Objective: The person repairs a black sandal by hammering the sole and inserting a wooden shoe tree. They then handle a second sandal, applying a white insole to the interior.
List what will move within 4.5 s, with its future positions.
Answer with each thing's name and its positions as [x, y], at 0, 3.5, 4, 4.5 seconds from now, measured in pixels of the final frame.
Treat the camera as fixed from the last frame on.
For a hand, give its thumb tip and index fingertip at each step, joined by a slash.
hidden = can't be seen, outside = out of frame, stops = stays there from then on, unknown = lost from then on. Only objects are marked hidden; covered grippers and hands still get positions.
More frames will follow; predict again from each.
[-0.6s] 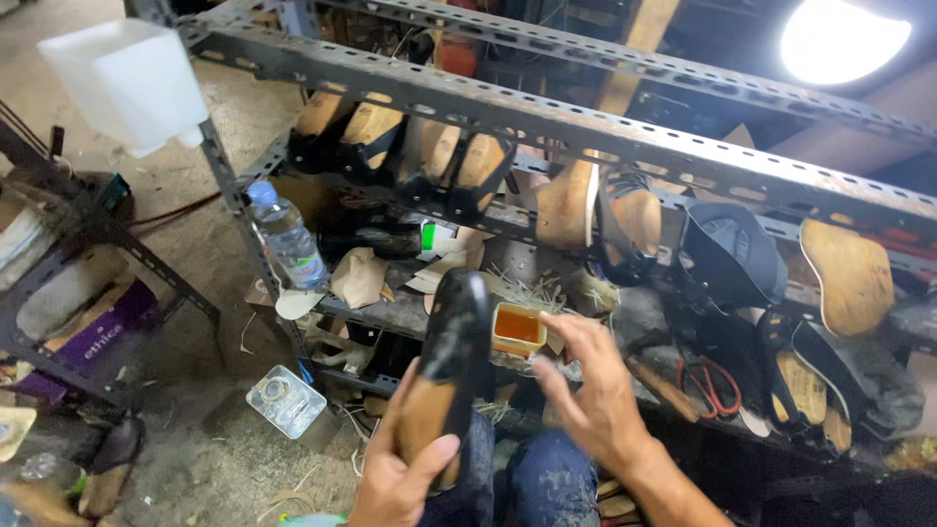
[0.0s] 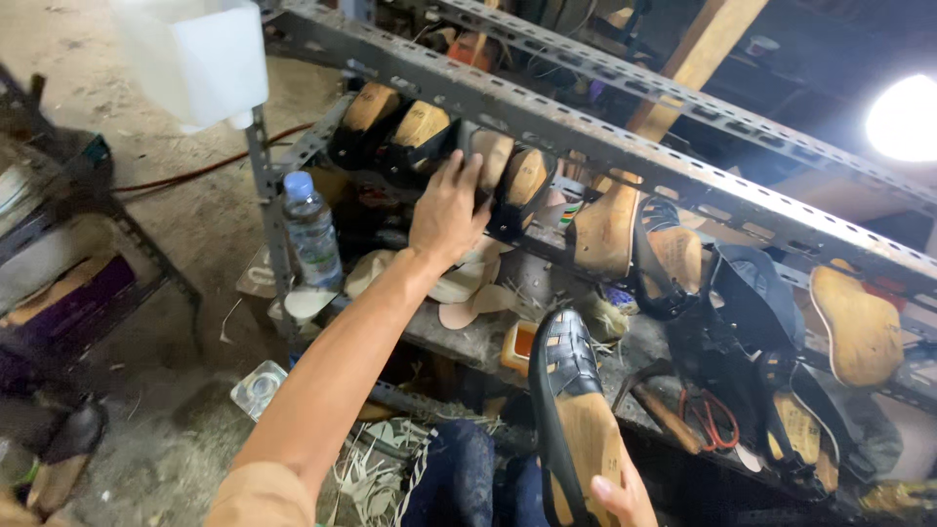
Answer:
black sandal on wooden last: [574, 417] hidden [443, 523] [455, 523]
black sandal on wooden last: [824, 451] [848, 441] outside outside
right hand: [597, 481]/[594, 420] [835, 462]/[841, 463] outside outside

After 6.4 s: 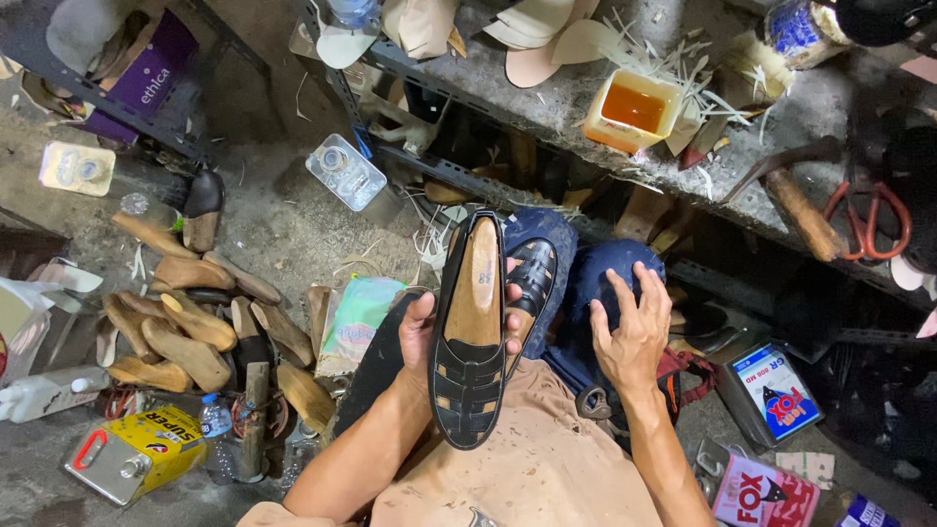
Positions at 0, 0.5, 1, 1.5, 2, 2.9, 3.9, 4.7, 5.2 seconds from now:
black sandal on wooden last: [471, 328] [477, 409] [478, 470] [722, 369] [652, 338] [634, 287] [612, 258] [641, 286] [601, 281]
left hand: [425, 304]/[510, 285] [456, 390]/[510, 403] [464, 444]/[524, 486] [657, 413]/[733, 318] [644, 387]/[687, 285] [638, 412]/[650, 392] [652, 302]/[657, 271] [633, 294]/[641, 271] [598, 285]/[616, 273]
right hand: [598, 306]/[611, 280] [588, 412]/[594, 329] [570, 493]/[553, 425] [772, 441]/[808, 415] [690, 376]/[716, 354] [699, 347]/[727, 315] [649, 312]/[674, 287] [642, 354]/[675, 303] [618, 350]/[653, 306]

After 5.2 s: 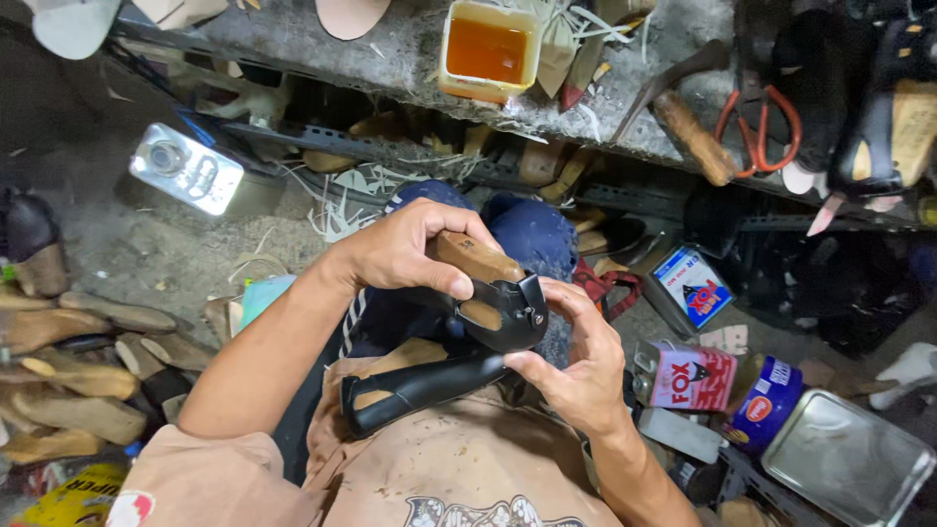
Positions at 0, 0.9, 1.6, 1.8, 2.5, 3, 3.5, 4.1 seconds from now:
black sandal on wooden last: [480, 285] [477, 267] [474, 278] [474, 279] [487, 240] stops
wooden-handled cobbler's hammer: [688, 127] [688, 127] [688, 127] [688, 127] [688, 127] [672, 106] [590, 297] [577, 327]
left hand: [472, 300]/[497, 270] [491, 298]/[509, 249] [493, 317]/[483, 253] [482, 313]/[483, 254] [489, 254]/[470, 243] stops
right hand: [510, 361]/[542, 298] [538, 294]/[553, 256] [518, 312]/[540, 262] [514, 314]/[535, 267] [598, 302]/[597, 274] [661, 119]/[668, 99] [554, 290]/[560, 273] [529, 303]/[528, 283]

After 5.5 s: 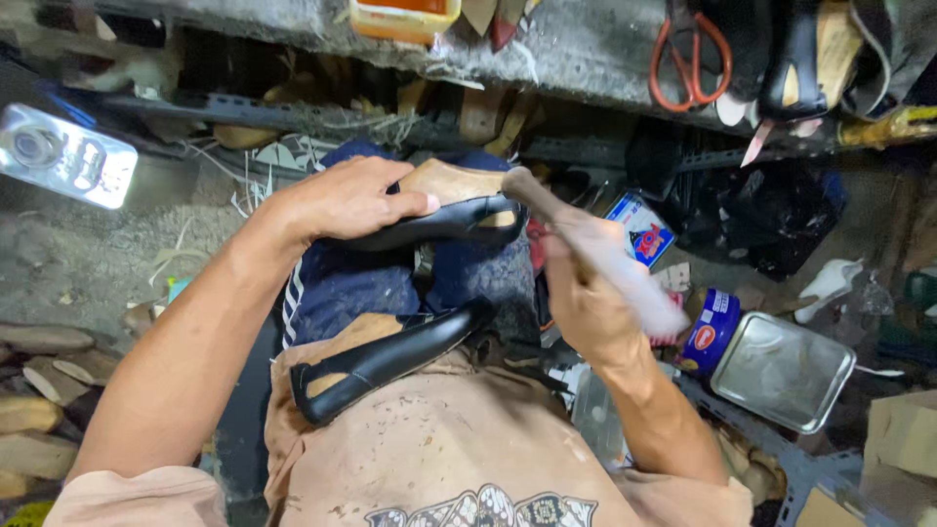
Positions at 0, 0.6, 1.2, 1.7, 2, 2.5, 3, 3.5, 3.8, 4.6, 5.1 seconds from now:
black sandal on wooden last: [436, 205] [447, 230] [413, 253] [287, 240] [302, 259] [321, 272] [301, 274] [264, 278] [238, 275] [195, 304] [294, 275]
wooden-handled cobbler's hammer: [593, 252] [667, 109] [624, 86] stops
dark metal pincers: [505, 356] [505, 356] [505, 356] hidden hidden hidden hidden [529, 349] [530, 358] [476, 422] [453, 397]
left hand: [437, 213]/[409, 218] [427, 226]/[424, 219] [282, 281]/[293, 252] [230, 279]/[350, 216] [266, 278]/[337, 238] [288, 278]/[343, 242] [244, 256]/[302, 257] [211, 283]/[275, 250] [224, 319]/[208, 255] [246, 365]/[177, 292] [246, 284]/[306, 248]
right hand: [540, 222]/[499, 192] [647, 125]/[652, 88] [519, 279]/[517, 181] [427, 386]/[374, 295] [493, 311]/[477, 270] [482, 332]/[469, 303] [489, 331]/[475, 302] [532, 370]/[542, 371] [517, 401]/[536, 395] [480, 449]/[462, 439] [455, 463]/[460, 454]

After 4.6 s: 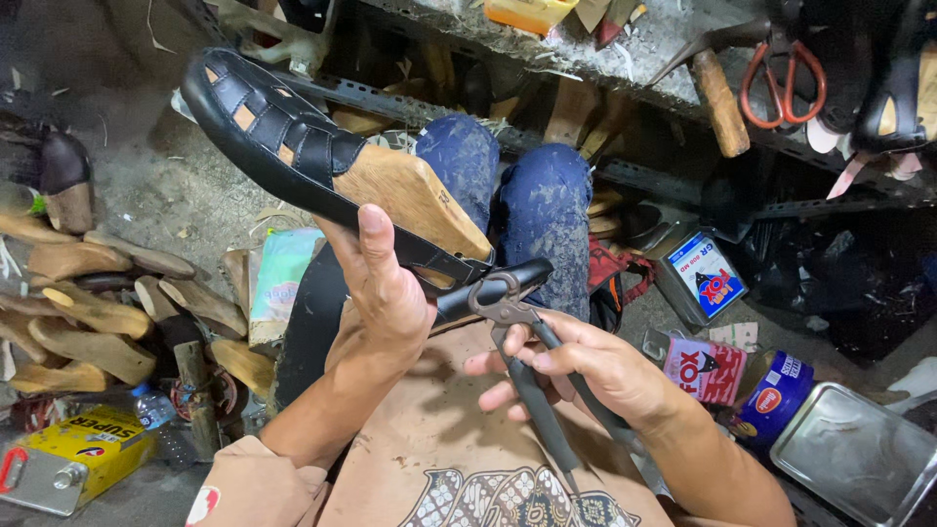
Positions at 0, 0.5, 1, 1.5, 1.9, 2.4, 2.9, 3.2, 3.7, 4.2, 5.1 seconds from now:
black sandal on wooden last: [337, 173] [398, 195] [396, 204] [480, 197] [511, 197] [510, 204] [511, 204] [521, 206] [519, 208] [531, 195] [422, 159]
wooden-handled cobbler's hammer: [716, 95] [716, 95] [716, 95] [724, 85] [743, 78] [739, 371] [778, 206] [720, 209] [714, 230] [693, 235] [706, 43]
dark metal pincers: [530, 351] [513, 322] [732, 161] [568, 351] stops
left hand: [367, 220]/[321, 168] [365, 186]/[411, 178] [348, 180]/[402, 173] [534, 274]/[548, 261] [534, 219]/[533, 183] [547, 226]/[528, 195] [552, 230]/[543, 189] [552, 232]/[546, 196] [542, 232]/[545, 193] [539, 213]/[539, 177] [387, 119]/[461, 99]
right hand: [531, 369]/[515, 360] [509, 369]/[514, 367] [730, 226]/[726, 206] [692, 137]/[713, 85] [741, 89]/[749, 68] [594, 278]/[600, 278] [766, 216]/[730, 221] [694, 207]/[683, 226] [705, 239]/[678, 243] [673, 237]/[658, 245] [659, 97]/[684, 60]

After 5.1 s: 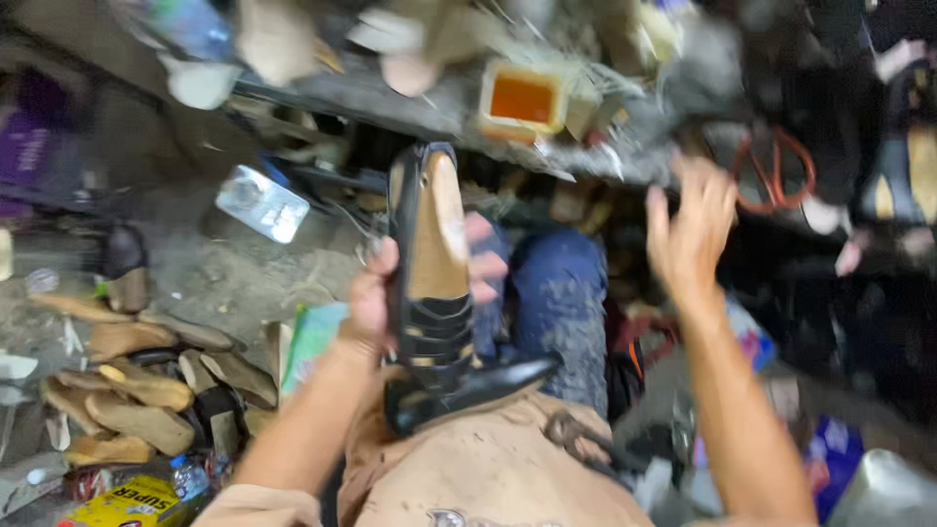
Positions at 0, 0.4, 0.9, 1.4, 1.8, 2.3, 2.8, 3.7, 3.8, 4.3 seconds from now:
black sandal on wooden last: [430, 271] [432, 321] [438, 338] [435, 309] [435, 312] [435, 312] [440, 310] [435, 303] [434, 313] [437, 324]
wooden-handled cobbler's hammer: [691, 154] [705, 188] stops
left hand: [399, 247]/[465, 219] [373, 291]/[457, 258] [372, 301]/[470, 274] [371, 286]/[457, 261] [375, 288]/[458, 269] [375, 289]/[456, 272] [388, 293]/[454, 280] [381, 290]/[448, 276] [369, 292]/[447, 266] [372, 292]/[470, 267]
right hand: [652, 198]/[671, 168] [579, 300]/[590, 273] [576, 294]/[588, 267] [583, 297]/[594, 269] [586, 299]/[597, 271] [588, 300]/[598, 274] [570, 324]/[583, 296] [446, 451]/[466, 399] [500, 459]/[529, 367] [509, 403]/[499, 360]

